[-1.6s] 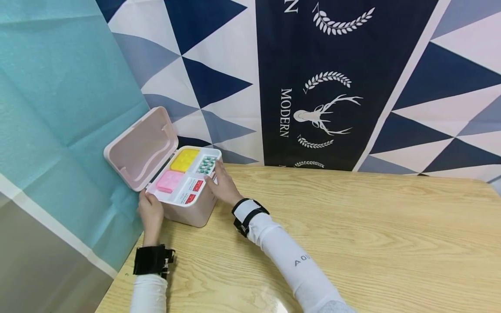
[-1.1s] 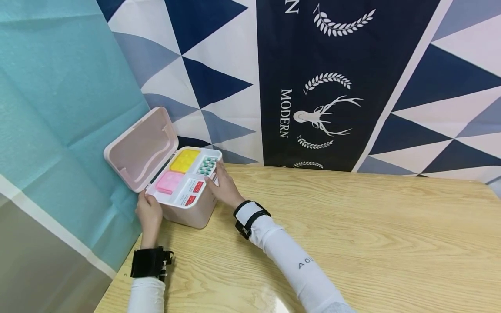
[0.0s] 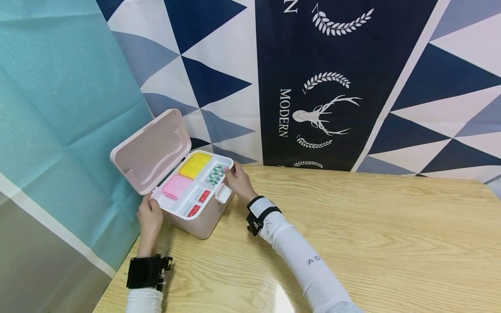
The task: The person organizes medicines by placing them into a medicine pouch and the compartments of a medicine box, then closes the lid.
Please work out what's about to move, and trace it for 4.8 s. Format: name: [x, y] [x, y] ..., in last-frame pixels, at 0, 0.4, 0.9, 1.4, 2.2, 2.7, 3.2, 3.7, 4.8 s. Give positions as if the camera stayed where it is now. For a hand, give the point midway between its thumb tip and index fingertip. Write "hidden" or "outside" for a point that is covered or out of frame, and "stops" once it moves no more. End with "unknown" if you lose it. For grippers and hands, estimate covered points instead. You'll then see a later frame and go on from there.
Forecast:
pink medicine box with hinged lid: [188, 189] [195, 193] [202, 196] [215, 200] [241, 205] [261, 205] [285, 208] [307, 213] [310, 214]
left hand: [158, 195] [162, 196] [168, 197] [181, 196] [210, 201] [228, 195] [251, 190] [270, 191] [270, 167]
right hand: [237, 164] [245, 167] [252, 173] unknown

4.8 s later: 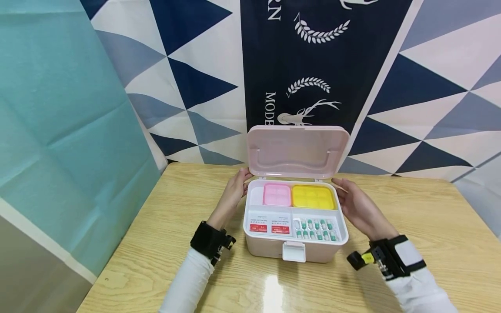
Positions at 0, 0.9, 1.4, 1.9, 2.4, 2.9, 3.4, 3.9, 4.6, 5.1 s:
left hand: [255, 168] [254, 165] [254, 173] [254, 185] [255, 192] [255, 196] [270, 219] [283, 235] [293, 246] [293, 251]
right hand: [346, 179] [349, 164] [348, 178] [350, 197] [351, 203] [353, 212] [343, 227] [324, 238] [316, 246] [313, 252]

